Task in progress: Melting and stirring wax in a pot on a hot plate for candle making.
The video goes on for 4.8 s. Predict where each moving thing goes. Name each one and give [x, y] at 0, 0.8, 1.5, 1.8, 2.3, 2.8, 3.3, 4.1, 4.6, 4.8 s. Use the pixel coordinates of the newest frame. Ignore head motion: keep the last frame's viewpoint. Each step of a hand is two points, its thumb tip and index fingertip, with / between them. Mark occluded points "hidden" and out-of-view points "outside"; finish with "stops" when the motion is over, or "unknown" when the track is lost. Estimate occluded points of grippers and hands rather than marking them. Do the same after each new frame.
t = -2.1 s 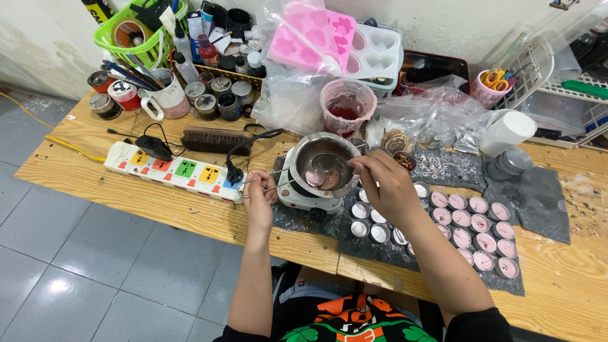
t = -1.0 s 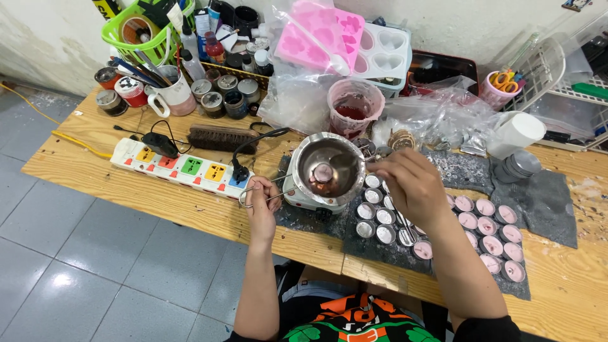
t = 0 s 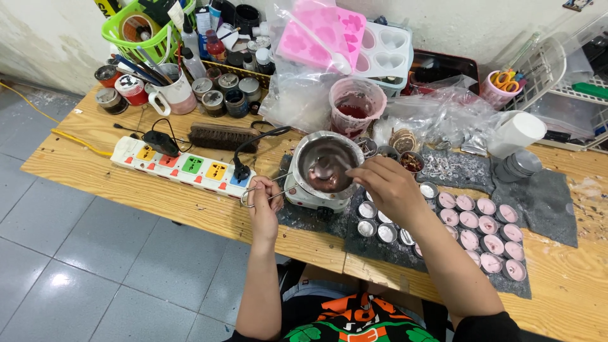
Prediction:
metal spoon: [337, 164] [345, 176] [346, 170] [341, 176] [345, 173] [353, 164] [341, 165] [352, 171] [351, 158] [345, 156]
round pink wax piece: [323, 171] [326, 164] [330, 158] [327, 173] [325, 163] [315, 173] stops
aluminium tealight cup: [323, 172] [326, 165] [330, 159] [327, 174] [326, 164] [315, 174] stops
right hand: [356, 177]/[354, 170] [359, 184]/[355, 177] [355, 193]/[352, 184] [351, 200]/[350, 191] [355, 196]/[355, 190] [366, 168]/[367, 169] [349, 150]/[357, 156] [366, 154]/[368, 158] [388, 145]/[377, 151] [363, 161]/[362, 162]

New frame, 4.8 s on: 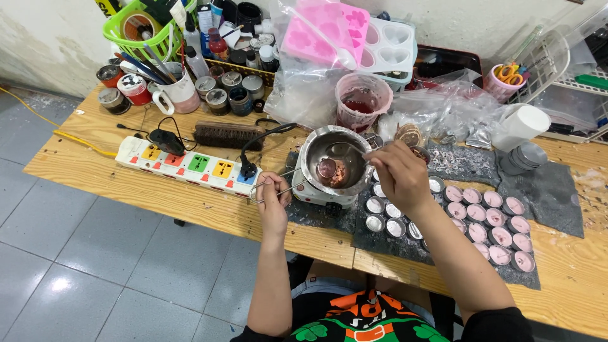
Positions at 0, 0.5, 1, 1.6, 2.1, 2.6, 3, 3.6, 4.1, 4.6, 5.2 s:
metal spoon: [354, 149] [338, 157] [349, 161] [353, 163] [364, 145] [354, 159] [347, 164] [361, 175] [362, 177] [376, 156] [374, 140]
round pink wax piece: [327, 168] [327, 162] [335, 172] [335, 175] [342, 165] [343, 166] [340, 169] [341, 177] [342, 175] [344, 166] [341, 162]
aluminium tealight cup: [327, 169] [327, 163] [335, 172] [335, 175] [342, 165] [343, 166] [340, 169] [341, 177] [342, 175] [344, 166] [341, 162]
right hand: [372, 154]/[371, 154] [351, 165]/[350, 159] [359, 163]/[359, 160] [364, 166]/[362, 162] [378, 156]/[375, 151] [362, 171]/[364, 166] [356, 170]/[358, 166] [391, 205]/[384, 196] [381, 218]/[379, 202] [425, 167]/[410, 167] [385, 154]/[385, 153]

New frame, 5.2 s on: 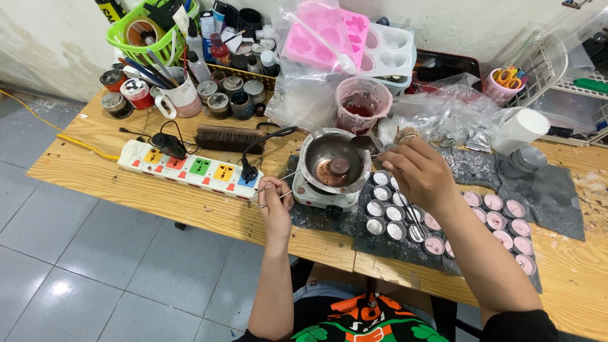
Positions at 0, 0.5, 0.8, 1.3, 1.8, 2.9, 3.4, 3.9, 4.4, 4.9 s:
metal spoon: [371, 144] [342, 162] [331, 165] [356, 170] [363, 158] [358, 149] [352, 155] [357, 169] stops
round pink wax piece: [339, 166] [326, 173] [324, 176] [333, 180] [345, 164] [343, 154] [335, 162] stops
aluminium tealight cup: [339, 166] [326, 173] [324, 176] [333, 180] hidden [335, 179] [335, 179] [329, 180] stops
right hand: [383, 159]/[383, 158] [356, 168]/[355, 165] [342, 170]/[343, 167] [384, 170]/[378, 171] [395, 161]/[391, 166] [376, 162]/[375, 158] [366, 163]/[365, 159] [380, 151]/[373, 158] [404, 168]/[408, 171] [418, 196]/[424, 194]

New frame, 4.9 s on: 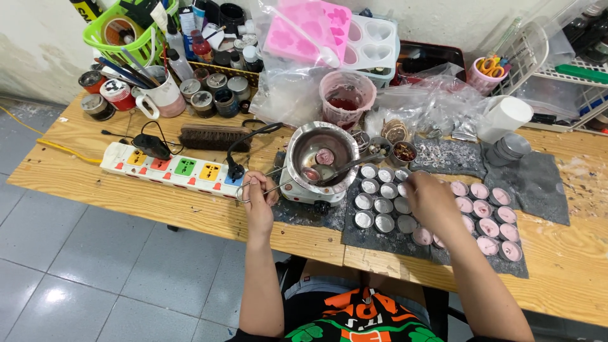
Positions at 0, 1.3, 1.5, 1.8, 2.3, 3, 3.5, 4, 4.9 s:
metal spoon: [349, 166] [349, 166] [349, 166] [349, 166] [349, 166] [349, 166] [349, 166] [349, 166] [330, 159]
metal tweezers: hidden [361, 173] [365, 176] [367, 174] [367, 170] [440, 171] [444, 189] [419, 185] hidden
aluminium tealight cup: [311, 175] [332, 170] [338, 170] [340, 164] [340, 161] [409, 170] [424, 194] stops
right hand: [404, 188]/[411, 186] [371, 182]/[371, 181] [375, 185]/[378, 181] [377, 184]/[379, 179] [377, 179]/[378, 177] [452, 180]/[456, 176] [457, 194]/[458, 197] [420, 191]/[424, 186] [351, 151]/[346, 148]

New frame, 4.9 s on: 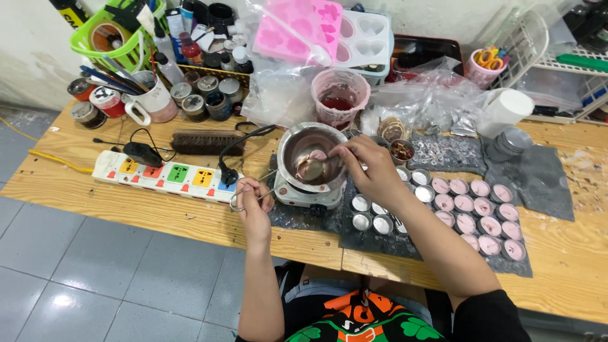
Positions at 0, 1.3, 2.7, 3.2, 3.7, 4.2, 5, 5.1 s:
metal spoon: [321, 162] [319, 148] [329, 156] [319, 156] [331, 152] [320, 145] [322, 144] [325, 142]
round pink wax piece: [317, 155] [312, 163] [312, 160] [309, 161] [304, 159] [302, 162] [306, 159] [306, 159]
right hand: [342, 153]/[338, 151] [336, 148]/[333, 145] [337, 155]/[340, 154] [322, 163]/[326, 159] [345, 130]/[344, 139] [334, 151]/[331, 148] [330, 163]/[328, 154] [337, 161]/[334, 154]

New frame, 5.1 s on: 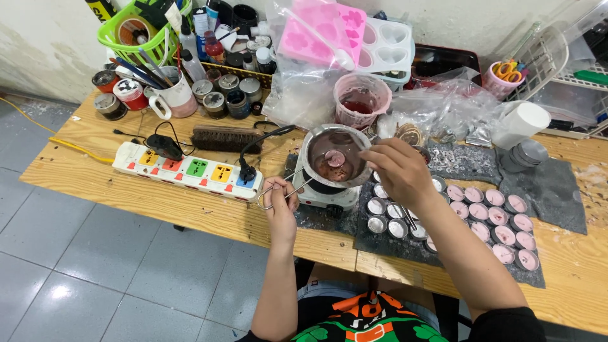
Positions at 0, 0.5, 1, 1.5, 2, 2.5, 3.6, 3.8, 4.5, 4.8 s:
metal spoon: [352, 143] [350, 161] [348, 161] [357, 149] [352, 154] [351, 155] [342, 155] [347, 149] [350, 162] [354, 168]
round pink wax piece: [334, 159] [332, 155] [327, 161] [327, 164] [329, 162] [332, 166] [339, 171] [334, 163] [325, 158] hidden
right hand: [365, 163]/[363, 155] [366, 187]/[358, 177] [364, 166]/[362, 162] [377, 150]/[374, 150] [369, 150]/[366, 150] [368, 151]/[366, 151] [361, 160]/[359, 154] [360, 159]/[358, 152] [366, 159]/[364, 156] [367, 160]/[365, 158]

